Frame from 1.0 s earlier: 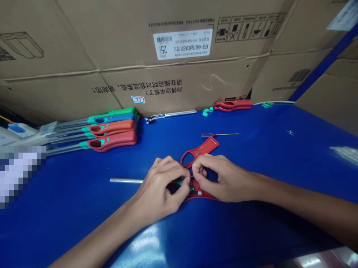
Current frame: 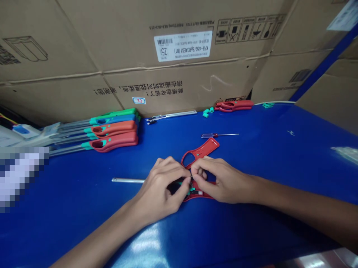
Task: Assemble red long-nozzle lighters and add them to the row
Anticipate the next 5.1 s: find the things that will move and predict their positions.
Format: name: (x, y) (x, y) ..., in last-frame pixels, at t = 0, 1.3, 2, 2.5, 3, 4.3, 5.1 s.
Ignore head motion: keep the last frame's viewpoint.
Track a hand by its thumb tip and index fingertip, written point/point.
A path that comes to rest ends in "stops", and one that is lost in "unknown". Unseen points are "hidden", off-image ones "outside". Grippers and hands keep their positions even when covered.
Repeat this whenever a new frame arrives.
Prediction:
red lighter body with long metal nozzle: (194, 192) (198, 190) (198, 192) (195, 191) (193, 185) (191, 188) (193, 188)
clear lighter fuel tank: hidden hidden (261, 145) (223, 145) (224, 146) (206, 168) (205, 174)
left hand: (188, 179)/(193, 184) (190, 179)/(191, 182) (189, 178)/(195, 178) (187, 179)/(192, 178) (186, 176)/(191, 175) (182, 176)/(185, 178) (184, 177)/(188, 179)

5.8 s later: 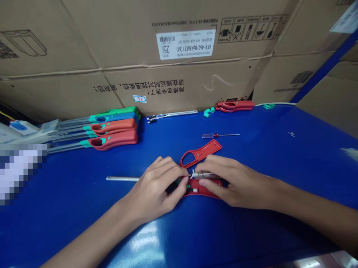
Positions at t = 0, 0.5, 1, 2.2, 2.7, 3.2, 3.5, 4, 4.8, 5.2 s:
clear lighter fuel tank: (205, 175) (205, 177) (204, 177) (200, 179) (197, 179) stops
left hand: (185, 179)/(189, 180) (187, 180)/(192, 180) (188, 182)/(192, 182) (188, 182)/(192, 184) (188, 182)/(192, 185) (186, 180)/(190, 184) (187, 181)/(191, 185) (186, 193)/(183, 185) (187, 192)/(181, 184) (186, 191)/(186, 182)
right hand: (202, 184)/(195, 178) (202, 183)/(196, 182) (201, 183)/(198, 185) (201, 185)/(198, 185) (201, 185)/(197, 185) (201, 182)/(198, 184) (200, 184)/(199, 186) (204, 186)/(201, 188) (206, 186)/(202, 191) (207, 183)/(199, 187)

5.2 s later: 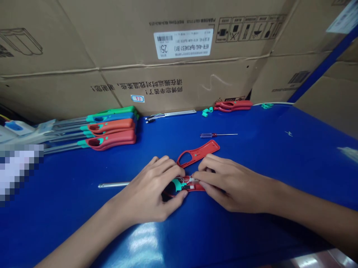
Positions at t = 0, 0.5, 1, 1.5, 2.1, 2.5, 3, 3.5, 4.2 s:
red lighter body with long metal nozzle: (186, 185) (187, 184) (185, 182) (185, 182) (184, 179) (184, 178) (182, 178) (183, 171) (184, 171)
red lighter cover shell: (198, 153) (198, 153) (198, 153) (198, 153) (198, 153) (197, 154) (195, 149) (204, 139) (202, 139)
clear lighter fuel tank: (195, 180) (196, 179) (195, 178) (198, 177) (196, 176) (202, 166) stops
left hand: (184, 190)/(184, 181) (184, 190)/(187, 185) (184, 189)/(187, 182) (184, 187)/(190, 178) (182, 186)/(188, 180) (182, 186)/(187, 175) (172, 190)/(170, 178) (165, 179)/(167, 168) (159, 169)/(163, 173)
right hand: (205, 183)/(197, 187) (203, 184)/(200, 190) (198, 181)/(195, 186) (204, 175)/(196, 178) (202, 177)/(196, 179) (211, 155)/(201, 153) (210, 151)/(203, 149) (218, 137)/(206, 136) (210, 145)/(205, 136)

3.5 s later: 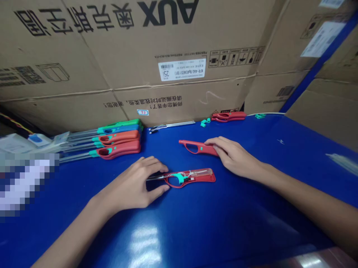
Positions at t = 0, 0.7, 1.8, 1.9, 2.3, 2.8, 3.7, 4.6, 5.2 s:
red lighter cover shell: (201, 148) (200, 148) (200, 153) (200, 153) (199, 154) (198, 156) (199, 156) (194, 175) (193, 175)
left hand: (167, 185)/(169, 175) (162, 176)/(165, 179) (160, 176)/(165, 177) (160, 176)/(165, 177) (162, 176)/(166, 173) (188, 183)/(190, 177) (182, 182)/(182, 175) (167, 176)/(169, 175) (166, 176)/(166, 176)
right hand: (214, 146)/(203, 145) (207, 153)/(202, 145) (204, 170)/(201, 147) (203, 170)/(201, 148) (203, 170)/(201, 148) (202, 171)/(199, 149) (204, 167)/(201, 149) (199, 183)/(195, 172) (200, 182)/(196, 175)

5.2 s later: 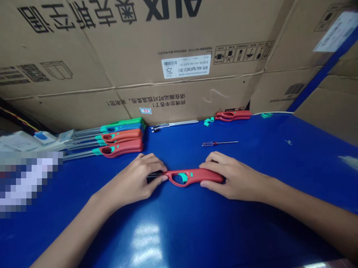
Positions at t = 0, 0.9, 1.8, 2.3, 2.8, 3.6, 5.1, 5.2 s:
red lighter body with long metal nozzle: (186, 179) (186, 179) (187, 179) (186, 177) (183, 179) (188, 179) (229, 112) (219, 123)
red lighter cover shell: (196, 175) (196, 176) (195, 176) (195, 175) (191, 181) (197, 184) (234, 118) (224, 128)
left hand: (169, 175)/(169, 176) (168, 176)/(169, 176) (167, 176)/(168, 177) (169, 172)/(173, 170) (164, 166)/(177, 164) (169, 174)/(179, 168) (210, 121)/(207, 116) (209, 121)/(206, 119)
right hand: (204, 183)/(199, 175) (203, 185)/(202, 178) (210, 171)/(205, 173) (211, 172)/(203, 173) (199, 199)/(183, 171) (191, 198)/(185, 178) (237, 129)/(228, 111) (232, 138)/(218, 120)

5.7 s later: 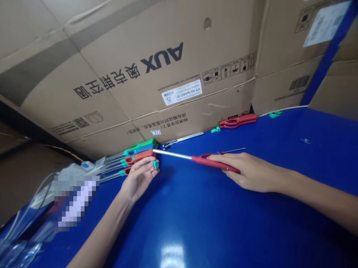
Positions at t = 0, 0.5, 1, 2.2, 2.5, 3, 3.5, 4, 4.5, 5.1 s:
red lighter body with long metal nozzle: (207, 162) (208, 168) (209, 171) (205, 176) (209, 179) (211, 182) (218, 210) (211, 187) (210, 186) (221, 211)
red lighter cover shell: (215, 165) (217, 170) (217, 173) (215, 180) (216, 181) (215, 184) (234, 217) (214, 189) (213, 188) (238, 217)
green plastic nozzle collar: (156, 165) (154, 164) (155, 166) (156, 167) (160, 169) (161, 172) (154, 175) (160, 176) (160, 175) (157, 178)
left hand: (155, 165)/(156, 161) (154, 164)/(154, 155) (154, 166)/(153, 161) (154, 167)/(154, 165) (159, 169)/(159, 168) (164, 173)/(162, 171) (159, 177)/(155, 170) (164, 179)/(160, 171) (164, 176)/(162, 172) (161, 181)/(158, 174)
right hand: (227, 170)/(205, 157) (228, 174)/(206, 163) (227, 176)/(205, 165) (216, 188)/(206, 173) (211, 186)/(211, 185) (214, 188)/(211, 187) (203, 194)/(206, 213) (215, 196)/(216, 191) (215, 193)/(213, 188) (207, 198)/(211, 218)

